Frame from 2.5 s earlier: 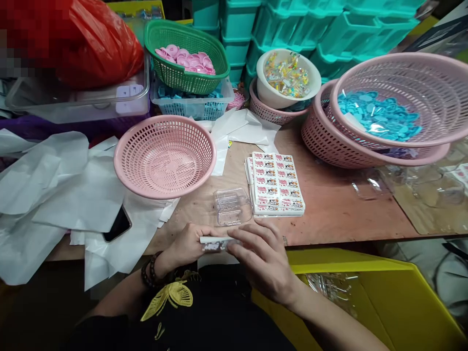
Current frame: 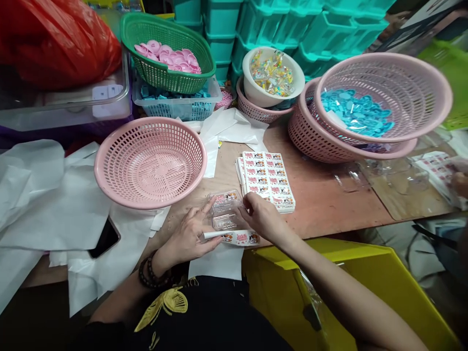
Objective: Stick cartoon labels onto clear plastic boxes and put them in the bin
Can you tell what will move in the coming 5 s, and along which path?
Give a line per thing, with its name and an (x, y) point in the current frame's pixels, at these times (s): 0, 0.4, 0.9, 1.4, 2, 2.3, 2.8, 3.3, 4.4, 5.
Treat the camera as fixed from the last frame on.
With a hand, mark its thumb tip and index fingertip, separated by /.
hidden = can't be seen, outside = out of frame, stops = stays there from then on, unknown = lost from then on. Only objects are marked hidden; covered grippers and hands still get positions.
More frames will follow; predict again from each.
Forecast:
clear plastic box: (226, 210) (224, 215) (221, 209) (220, 206) (220, 206) (220, 206) (220, 206) (220, 206) (220, 206) (216, 204)
nearly used-up label sheet: (223, 249) (212, 272) (214, 281) (204, 263) (207, 290) (208, 284) (214, 260) (217, 256) (221, 256) (208, 272)
cartoon label: (224, 198) (225, 205) (219, 195) (219, 194) (219, 194) (219, 194) (219, 194) (219, 194) (219, 194) (215, 192)
cartoon label: hidden hidden hidden hidden hidden (224, 264) (250, 226) (221, 216) (224, 217) (218, 218)
left hand: (219, 238)/(217, 242) (199, 260)/(202, 261) (205, 266)/(210, 260) (198, 253)/(198, 247) (217, 274)/(212, 265) (216, 268)/(198, 275) (205, 251)/(205, 251) (209, 250)/(211, 250) (214, 249)/(214, 251) (192, 261)/(194, 262)
right hand: (239, 208)/(246, 209) (244, 217)/(249, 222) (241, 220)/(241, 223) (254, 238)/(252, 234) (228, 270)/(229, 272) (245, 264)/(234, 265) (256, 226)/(260, 227) (224, 211)/(235, 213) (235, 211)/(242, 203) (226, 198)/(231, 201)

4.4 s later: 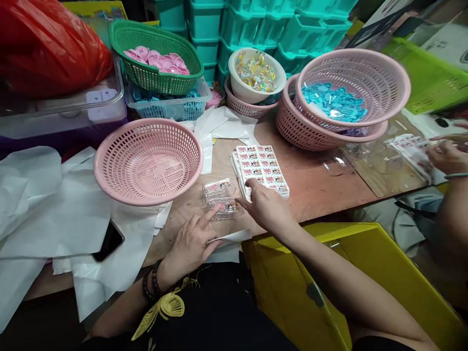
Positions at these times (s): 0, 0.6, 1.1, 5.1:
clear plastic box: (221, 198) (216, 198) (397, 314) hidden
nearly used-up label sheet: (227, 245) (217, 261) (238, 261) (238, 235)
left hand: (219, 239)/(219, 241) (199, 251)/(201, 253) (230, 251)/(220, 248) (222, 221)/(214, 221)
right hand: (236, 200)/(242, 193) (226, 190)/(230, 192) (404, 307)/(401, 298) (333, 181)/(341, 165)

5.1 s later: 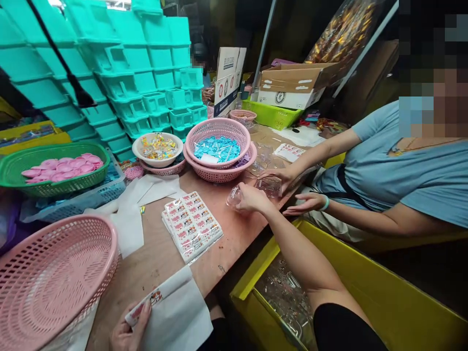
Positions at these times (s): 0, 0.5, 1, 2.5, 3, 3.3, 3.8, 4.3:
clear plastic box: (235, 198) (148, 255) (143, 267) (132, 293) (147, 281) (152, 281) stops
nearly used-up label sheet: (172, 312) outside outside outside outside stops
cartoon label: (150, 301) (143, 344) outside (138, 277) (132, 276) (137, 278) stops
left hand: (149, 303)/(148, 307) (140, 339)/(146, 338) outside unknown
right hand: (236, 206)/(237, 191) (138, 248)/(150, 223) (154, 260)/(129, 257) (147, 274)/(163, 267) (138, 269)/(156, 262) (147, 268)/(153, 267) (152, 265)/(154, 266) (153, 265)/(152, 266)

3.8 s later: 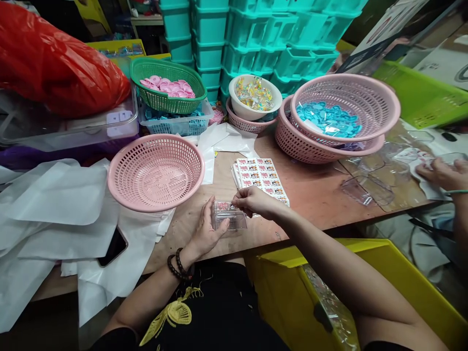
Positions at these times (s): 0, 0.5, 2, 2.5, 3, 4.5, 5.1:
full cartoon label sheet: (261, 180) (261, 180) (286, 179) (247, 225) (234, 251) (218, 274) (215, 276)
right hand: (230, 204)/(236, 205) (231, 204)/(236, 205) (305, 189)/(305, 191) (283, 233)/(279, 233) (247, 243)/(244, 236) (239, 246)/(239, 238) (241, 253)/(229, 244)

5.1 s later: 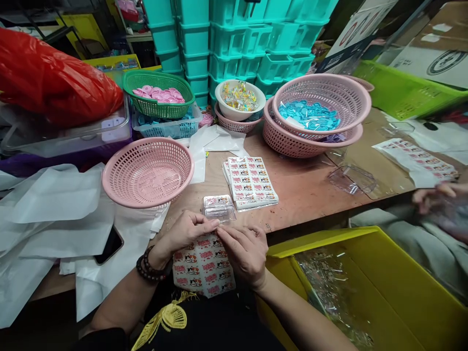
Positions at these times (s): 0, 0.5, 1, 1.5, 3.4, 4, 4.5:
clear plastic box: (219, 208) (219, 208) (219, 208) (219, 208) (221, 210) (220, 210) (341, 229)
full cartoon label sheet: (205, 263) (201, 242) (181, 262) (184, 256) (209, 246) (207, 250) (207, 241)
cartoon label: (217, 202) (217, 202) (217, 202) (217, 202) (215, 201) (216, 202) (350, 221)
cartoon label: hidden (197, 262) (218, 213) (216, 214) (223, 216) (222, 216) (338, 231)
left hand: (220, 222)/(206, 238) (201, 210)/(197, 224) (194, 220)/(202, 211) (199, 226)/(203, 208) (212, 205)/(208, 200) (211, 204)/(208, 199) (208, 204)/(210, 205)
right hand: (227, 238)/(213, 229) (213, 274)/(198, 284) (223, 205)/(230, 208) (220, 207)/(227, 209) (213, 191)/(221, 203) (220, 201)/(221, 195) (342, 240)/(349, 222)

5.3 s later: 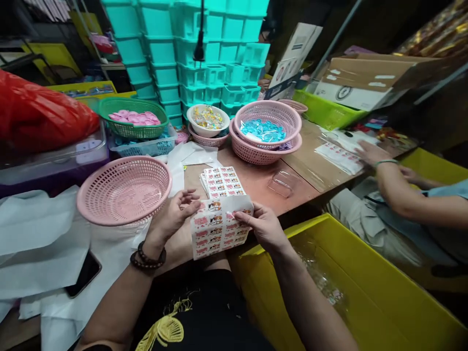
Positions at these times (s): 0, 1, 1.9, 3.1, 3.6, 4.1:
clear plastic box: (283, 182) (283, 182) (283, 182) (196, 229) stops
full cartoon label sheet: (220, 226) (201, 238) (219, 240) (180, 262) (180, 257) (181, 257)
left hand: (206, 203)/(205, 196) (206, 224)/(205, 222) (216, 226)/(207, 231) (189, 247)/(187, 222) stops
right hand: (228, 215)/(228, 211) (209, 220)/(206, 220) (213, 240)/(210, 239) (197, 229)/(203, 199) (193, 227)/(202, 231) (194, 227)/(204, 230)

